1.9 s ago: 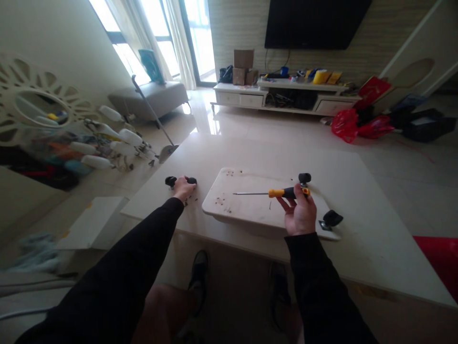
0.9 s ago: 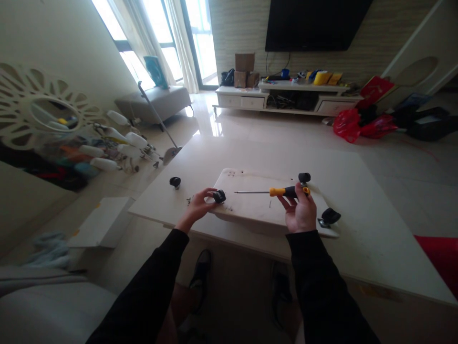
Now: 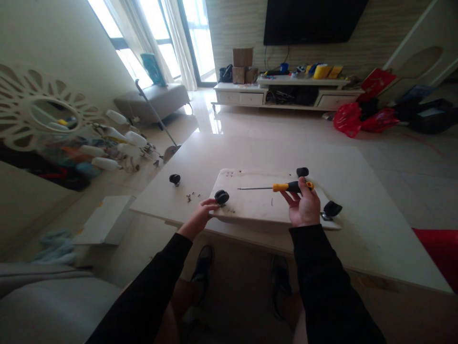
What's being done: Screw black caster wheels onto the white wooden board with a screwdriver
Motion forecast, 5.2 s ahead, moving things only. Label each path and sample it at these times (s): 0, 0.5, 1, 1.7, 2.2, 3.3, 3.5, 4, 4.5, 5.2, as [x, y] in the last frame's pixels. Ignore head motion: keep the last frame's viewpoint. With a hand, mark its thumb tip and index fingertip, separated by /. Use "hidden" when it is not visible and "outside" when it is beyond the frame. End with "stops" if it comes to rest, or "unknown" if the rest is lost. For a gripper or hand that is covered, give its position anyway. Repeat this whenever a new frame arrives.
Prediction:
yellow and black screwdriver: [281, 187] [275, 189] [260, 192] [249, 190] [250, 190] [249, 190] [246, 191] [231, 189] stops
black caster wheel: [222, 198] [226, 205] [229, 205] stops
left hand: [220, 208]/[219, 202] [225, 214]/[224, 209] stops
right hand: [300, 175]/[302, 183] [292, 174]/[295, 179] [271, 178]/[279, 173] [256, 177]/[267, 169] [258, 177]/[269, 168] [255, 177]/[265, 168] [252, 178]/[262, 167] [237, 178]/[238, 162] [234, 177]/[241, 166] [240, 175]/[242, 163]

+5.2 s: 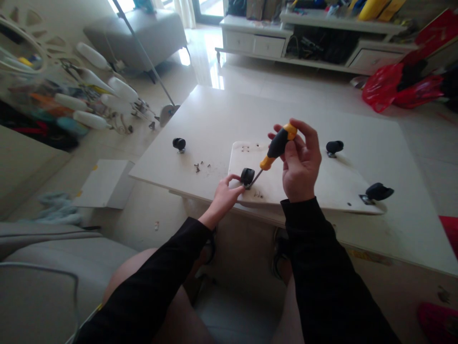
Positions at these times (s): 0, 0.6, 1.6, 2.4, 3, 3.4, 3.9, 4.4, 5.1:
yellow and black screwdriver: [269, 161] [270, 161] [269, 162] [269, 161] [270, 160] [267, 159] [290, 153] [302, 154] [305, 154]
left hand: [244, 188]/[243, 183] [243, 188]/[242, 182] [244, 187]/[242, 183] [244, 187]/[243, 182] [244, 187]/[243, 182] [245, 187]/[243, 182] [233, 180]/[233, 175] [197, 172]/[196, 172] [214, 166]/[213, 165]
right hand: [287, 141]/[287, 123] [273, 148]/[290, 128] [282, 146]/[291, 127] [285, 145]/[295, 132] [281, 145]/[297, 133] [268, 153]/[290, 127] [301, 145]/[334, 124] [311, 148]/[345, 128] [315, 147]/[348, 130]

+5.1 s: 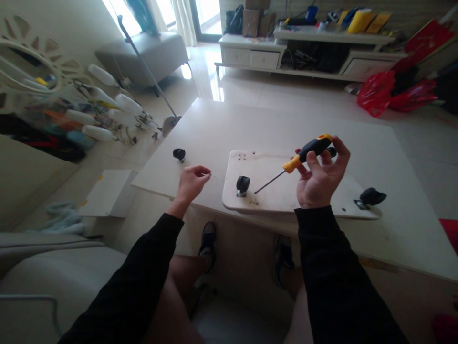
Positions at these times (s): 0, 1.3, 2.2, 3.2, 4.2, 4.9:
yellow and black screwdriver: [296, 162] [271, 165] [268, 167] [256, 171] [251, 169] [245, 167]
left hand: [211, 174]/[211, 174] [234, 192]/[234, 174] [232, 189]/[234, 175] [229, 196]/[237, 194] [235, 210]/[239, 194] [235, 211]/[239, 195]
right hand: [304, 155]/[333, 139] [279, 161]/[308, 142] [275, 162]/[303, 142] [255, 164]/[281, 142] [250, 164]/[272, 138] [253, 156]/[258, 133]

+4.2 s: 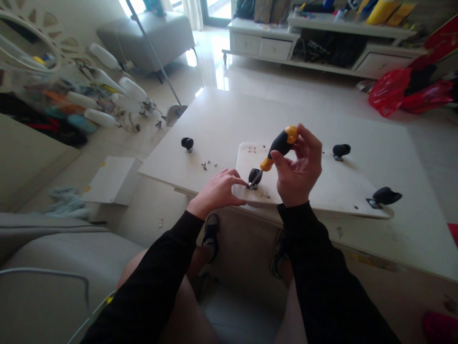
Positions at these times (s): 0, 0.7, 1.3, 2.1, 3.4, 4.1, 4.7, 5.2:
yellow and black screwdriver: [270, 160] [265, 158] [262, 160] [259, 160] [259, 159] [265, 160] [259, 158] [260, 158]
right hand: [270, 154]/[298, 128] [275, 147]/[283, 122] [263, 152]/[278, 128] [256, 153]/[267, 125] [262, 146]/[274, 124] [262, 146]/[283, 127] [269, 143]/[276, 126] [268, 145]/[278, 127]

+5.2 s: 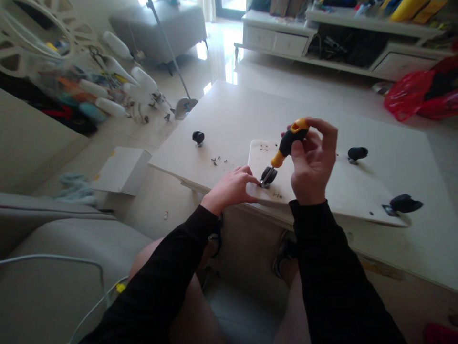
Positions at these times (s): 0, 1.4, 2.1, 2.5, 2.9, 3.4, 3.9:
yellow and black screwdriver: [281, 156] [355, 163] [365, 166] [371, 164] [371, 165] [351, 163] [347, 164]
white wooden board: [316, 182] [339, 185] [356, 182] stops
small metal screw: hidden hidden hidden hidden [254, 163] [286, 174] [284, 175]
left hand: [257, 201]/[262, 186] [265, 193]/[261, 188] [226, 163]/[225, 161] [224, 163]/[225, 163] [255, 163]/[253, 163] [283, 175]/[282, 172] [281, 177]/[284, 172]
right hand: [291, 143]/[304, 124] [391, 157]/[418, 157] [405, 160]/[429, 161] [411, 159]/[435, 160] [413, 158]/[434, 160] [392, 152]/[407, 148] [384, 151]/[400, 148]

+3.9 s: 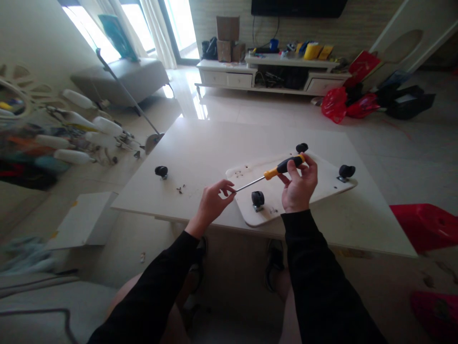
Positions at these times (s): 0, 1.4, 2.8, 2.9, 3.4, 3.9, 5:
yellow and black screwdriver: [273, 173] [284, 178] [252, 186] [253, 184] [256, 185] [252, 186] [249, 185]
small metal screw: [235, 191] [256, 206] hidden hidden hidden hidden hidden
left hand: [233, 194]/[234, 188] [245, 202]/[254, 193] [259, 227]/[255, 205] [259, 227]/[254, 205] [258, 227]/[254, 205] [259, 227]/[255, 206] [259, 226]/[258, 199]
right hand: [288, 161]/[302, 155] [296, 164]/[313, 152] [251, 180]/[257, 162] [250, 179]/[258, 161] [252, 178]/[260, 159] [250, 180]/[257, 161] [257, 174]/[255, 159]

